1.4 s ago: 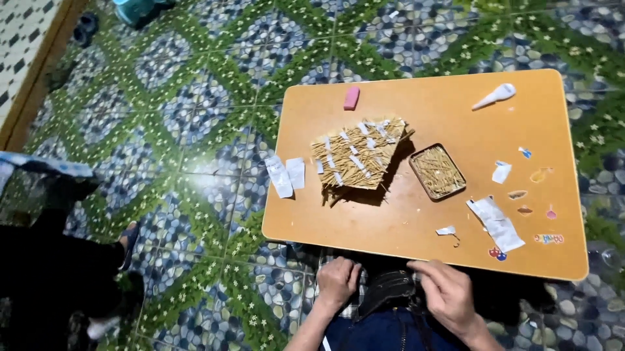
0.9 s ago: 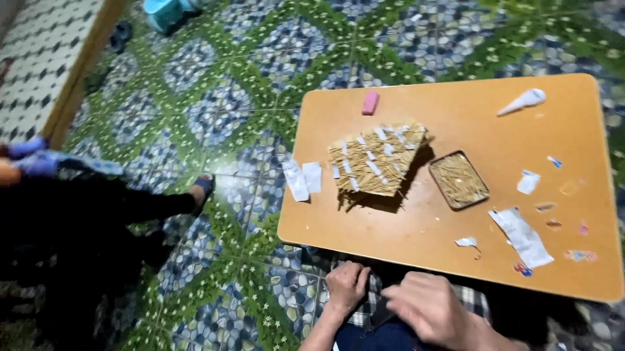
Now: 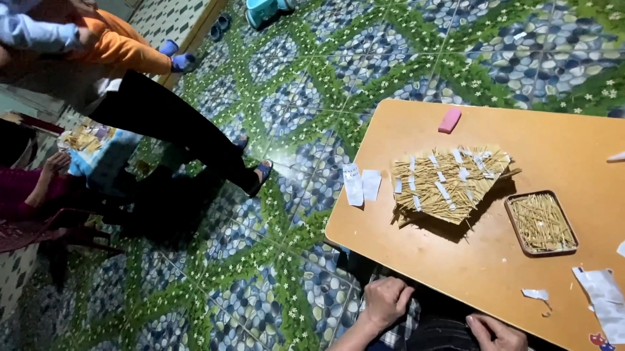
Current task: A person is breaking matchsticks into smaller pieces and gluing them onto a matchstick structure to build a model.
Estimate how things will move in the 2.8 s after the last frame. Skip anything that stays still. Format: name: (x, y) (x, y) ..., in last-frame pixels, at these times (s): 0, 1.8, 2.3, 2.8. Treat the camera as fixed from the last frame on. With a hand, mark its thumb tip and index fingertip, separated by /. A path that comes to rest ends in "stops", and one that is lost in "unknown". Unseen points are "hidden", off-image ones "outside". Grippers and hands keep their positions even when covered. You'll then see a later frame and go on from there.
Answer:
left hand: (409, 287)/(402, 293) (403, 328)/(406, 312) (409, 325)/(415, 308) (406, 327)/(399, 317)

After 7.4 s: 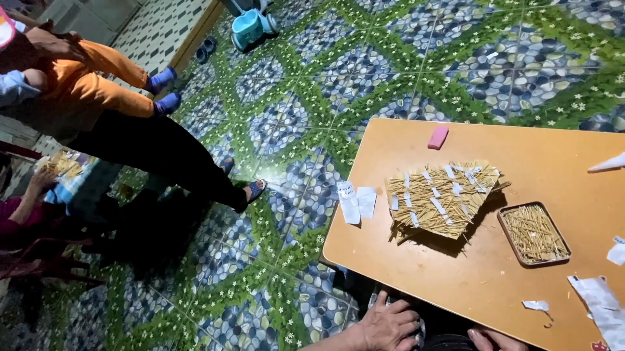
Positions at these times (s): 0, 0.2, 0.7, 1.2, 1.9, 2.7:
left hand: (416, 339)/(417, 322) (418, 336)/(408, 328) (418, 334)/(403, 329) (422, 340)/(416, 330) (423, 339)/(413, 332) (416, 343)/(422, 327)
right hand: (473, 335)/(476, 326) (472, 336)/(475, 324) (471, 335)/(472, 325) (475, 342)/(476, 336) (477, 346)/(477, 344) (496, 348)/(500, 338)

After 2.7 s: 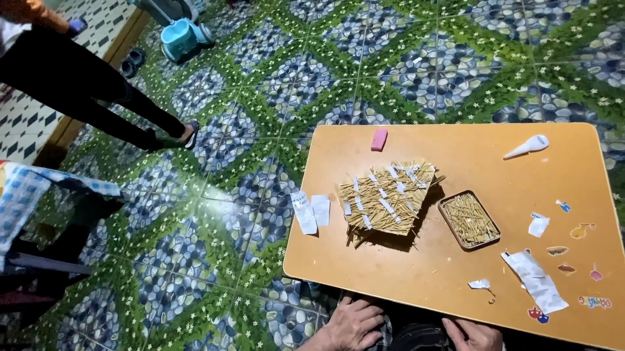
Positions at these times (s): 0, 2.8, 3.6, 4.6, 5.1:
left hand: (380, 334)/(383, 318) (375, 332)/(378, 318) (385, 323)/(386, 313) (363, 284)/(367, 273) (358, 266)/(363, 255)
right hand: (449, 323)/(451, 314) (449, 319)/(449, 310) (458, 316)/(456, 313) (415, 255)/(417, 230) (413, 237)/(411, 227)

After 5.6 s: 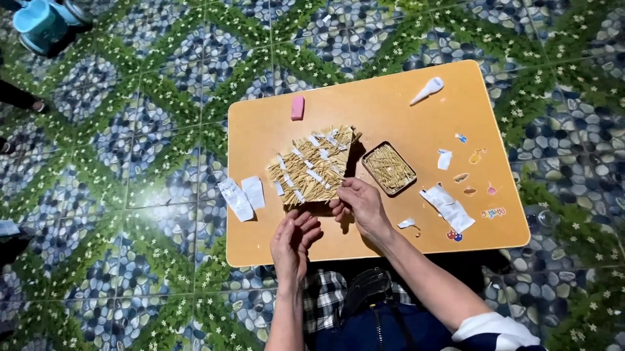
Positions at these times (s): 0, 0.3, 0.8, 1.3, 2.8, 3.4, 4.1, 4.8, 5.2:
flat matchstick panel with white paper strips: (312, 167) (315, 175) (324, 195) (335, 218) stops
triangular matchstick model structure: (310, 204) (310, 204) (310, 204) (310, 204) (310, 204) (310, 204) (310, 204) (312, 170) (312, 164)
left hand: (290, 221)/(295, 213) (285, 220)/(291, 214) (295, 236)/(295, 228) (307, 258)/(306, 249) (302, 256)/(301, 250) (304, 256)/(304, 251) stops
right hand: (340, 189)/(343, 185) (346, 198)/(348, 193) (360, 221)/(355, 215) (368, 250)/(363, 242) (374, 243)/(367, 231) (363, 256)/(362, 242) (373, 243)/(371, 236) (340, 172)/(335, 161) (342, 155)/(335, 153)

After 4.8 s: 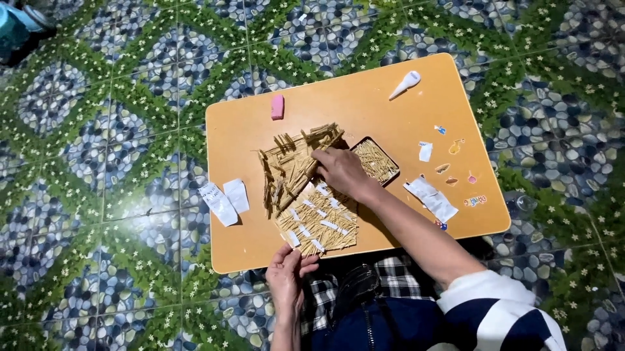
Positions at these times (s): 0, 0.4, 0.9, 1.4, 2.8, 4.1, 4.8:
flat matchstick panel with white paper strips: (319, 217) (320, 217) (305, 201) (288, 178) (290, 171) (295, 170) (272, 155)
triangular matchstick model structure: (294, 166) (292, 159) (325, 121) (366, 139) (498, 163) (466, 172) (443, 177)
left hand: (295, 253)/(295, 246) (292, 251)/(292, 245) (270, 224)/(267, 221) (262, 201)/(259, 197) (352, 160)/(349, 155) (248, 168)/(249, 168) (211, 171)/(206, 163)
right hand: (322, 167)/(316, 155) (322, 149)/(315, 147) (374, 124)/(362, 122) (414, 150)/(403, 142) (533, 203)/(540, 187) (510, 203)/(514, 189) (487, 205)/(492, 191)

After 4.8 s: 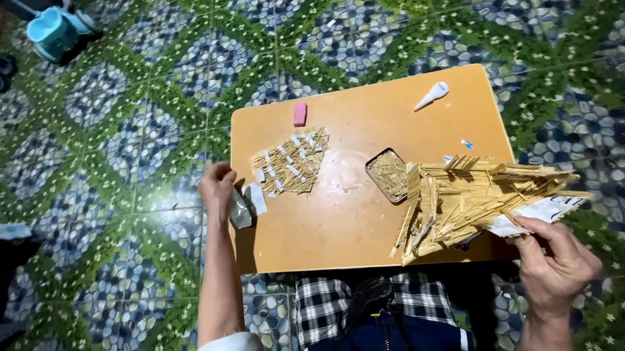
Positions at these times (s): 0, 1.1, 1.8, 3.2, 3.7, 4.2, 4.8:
triangular matchstick model structure: (467, 203) (409, 221) (418, 217) (368, 218) (340, 230) (339, 227) (334, 231)
long white paper piece with printed text: (238, 208) (249, 210) (247, 211) (435, 149) stops
small white paper piece: (256, 199) (256, 199) (258, 213) (448, 164) stops
left hand: (232, 174)/(227, 166) (247, 210)/(234, 198) (249, 216)/(242, 211) (317, 237)/(322, 211) (312, 256)/(297, 227) (318, 250)/(295, 224) (302, 247)/(297, 224)
right hand: (517, 231)/(524, 216) (455, 242)/(452, 230) (465, 240)/(466, 226) (417, 234)/(408, 225) (380, 243)/(371, 232) (372, 252)/(375, 235) (386, 226)/(387, 203)

